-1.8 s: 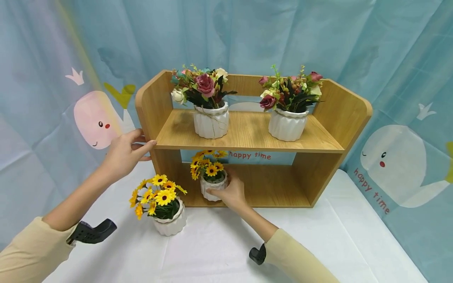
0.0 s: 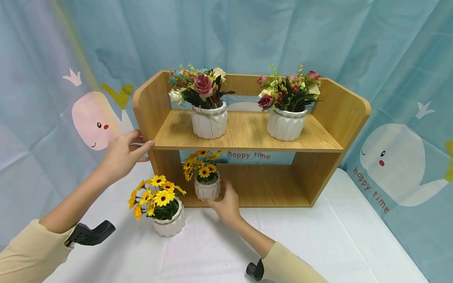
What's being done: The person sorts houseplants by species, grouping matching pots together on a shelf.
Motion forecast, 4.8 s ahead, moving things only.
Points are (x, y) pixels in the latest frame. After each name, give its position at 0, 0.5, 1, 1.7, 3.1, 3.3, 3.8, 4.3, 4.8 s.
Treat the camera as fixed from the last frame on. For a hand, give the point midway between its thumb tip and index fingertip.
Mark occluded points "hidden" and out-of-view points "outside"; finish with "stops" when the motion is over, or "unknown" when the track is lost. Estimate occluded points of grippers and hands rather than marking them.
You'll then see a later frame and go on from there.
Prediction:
white pot of small sunflowers: (164, 208) (164, 208) (164, 208) (164, 208) (171, 210) (176, 211) (190, 217) (207, 217) (224, 218)
right hand: (206, 190) (197, 201) (172, 213) (162, 214) (168, 217) (173, 218) (188, 222) (206, 224) (224, 225)

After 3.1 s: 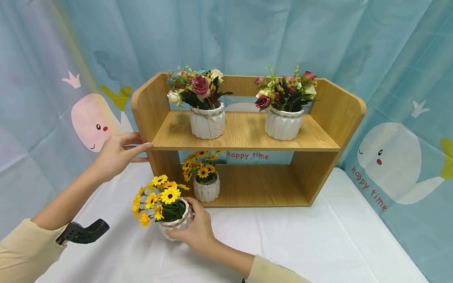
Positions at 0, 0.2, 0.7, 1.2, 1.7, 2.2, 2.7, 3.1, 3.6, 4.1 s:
white pot of small sunflowers: (171, 211) (175, 211) (189, 217) (206, 217) (223, 218) (237, 212) (250, 201) (258, 190) (262, 184) (263, 181)
right hand: (167, 217) (172, 218) (187, 222) (205, 224) (223, 225) (237, 220) (250, 209) (259, 196) (262, 190) (263, 185)

